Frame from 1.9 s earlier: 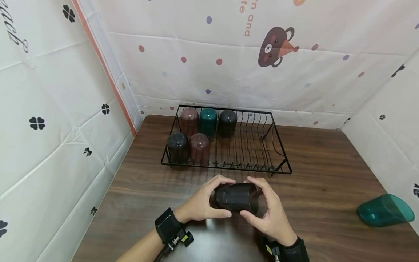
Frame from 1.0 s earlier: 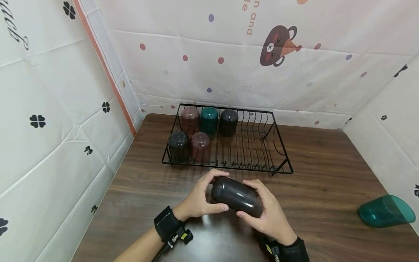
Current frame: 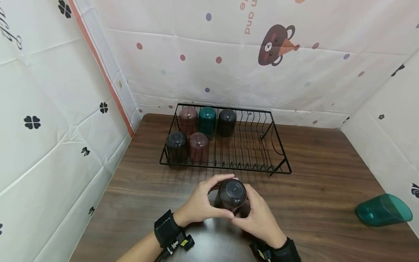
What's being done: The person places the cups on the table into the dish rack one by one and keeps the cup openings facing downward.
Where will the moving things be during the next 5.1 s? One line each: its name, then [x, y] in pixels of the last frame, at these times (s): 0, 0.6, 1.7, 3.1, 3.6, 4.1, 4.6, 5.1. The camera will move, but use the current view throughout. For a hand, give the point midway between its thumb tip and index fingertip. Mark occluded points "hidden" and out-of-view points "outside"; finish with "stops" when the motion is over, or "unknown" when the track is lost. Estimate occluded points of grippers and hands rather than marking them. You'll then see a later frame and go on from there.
dark gray cup: [232, 197] [234, 198] [234, 198] [235, 163] [233, 147] [229, 143] [226, 144] [225, 145]
left hand: [235, 196] [236, 197] [237, 197] [237, 157] [237, 141] [233, 136] [230, 138] [229, 140]
right hand: [232, 202] [230, 202] [231, 202] [328, 201] [409, 222] [403, 220] stops

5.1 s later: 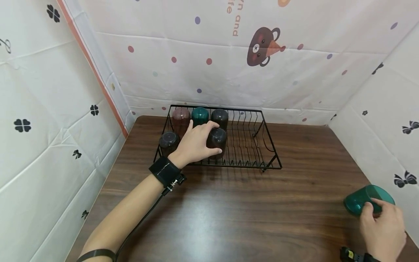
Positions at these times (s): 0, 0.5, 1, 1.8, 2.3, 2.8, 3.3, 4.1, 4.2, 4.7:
teal cup: [369, 200] [369, 200] [368, 201] [354, 202] [330, 198] [296, 193] [266, 189] [229, 193] [225, 193] [224, 194]
left hand: [221, 138] [220, 142] [219, 142] [223, 142] [231, 157] [236, 182] [233, 190] [230, 194] [230, 195] [229, 200]
right hand: [384, 206] [383, 206] [382, 205] [370, 204] [338, 201] [302, 197] [270, 199] [235, 208] [231, 208] [229, 192]

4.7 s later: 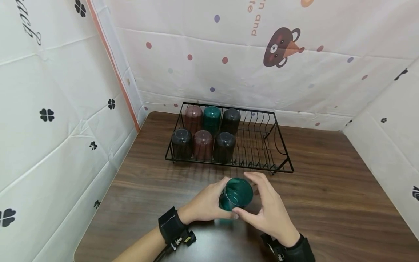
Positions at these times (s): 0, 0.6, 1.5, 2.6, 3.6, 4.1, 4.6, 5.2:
teal cup: [236, 195] [235, 192] [235, 191] [243, 191] [242, 191] [242, 189] [243, 185] [244, 168]
left hand: [240, 201] [234, 193] [232, 188] [252, 189] [251, 189] [249, 188] [251, 184] [251, 166]
right hand: [241, 193] [246, 192] [245, 197] [241, 196] [240, 195] [239, 195] [258, 184] [278, 176]

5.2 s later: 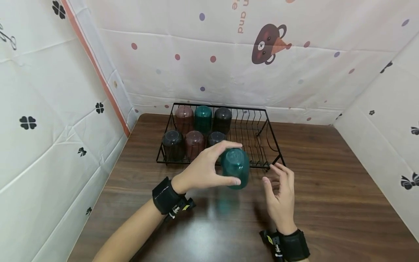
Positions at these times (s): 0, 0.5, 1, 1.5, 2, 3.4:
teal cup: [235, 167] [241, 142] [247, 140] [251, 140] [248, 147] [243, 150]
left hand: [242, 164] [250, 135] [254, 133] [258, 136] [254, 143] [252, 142]

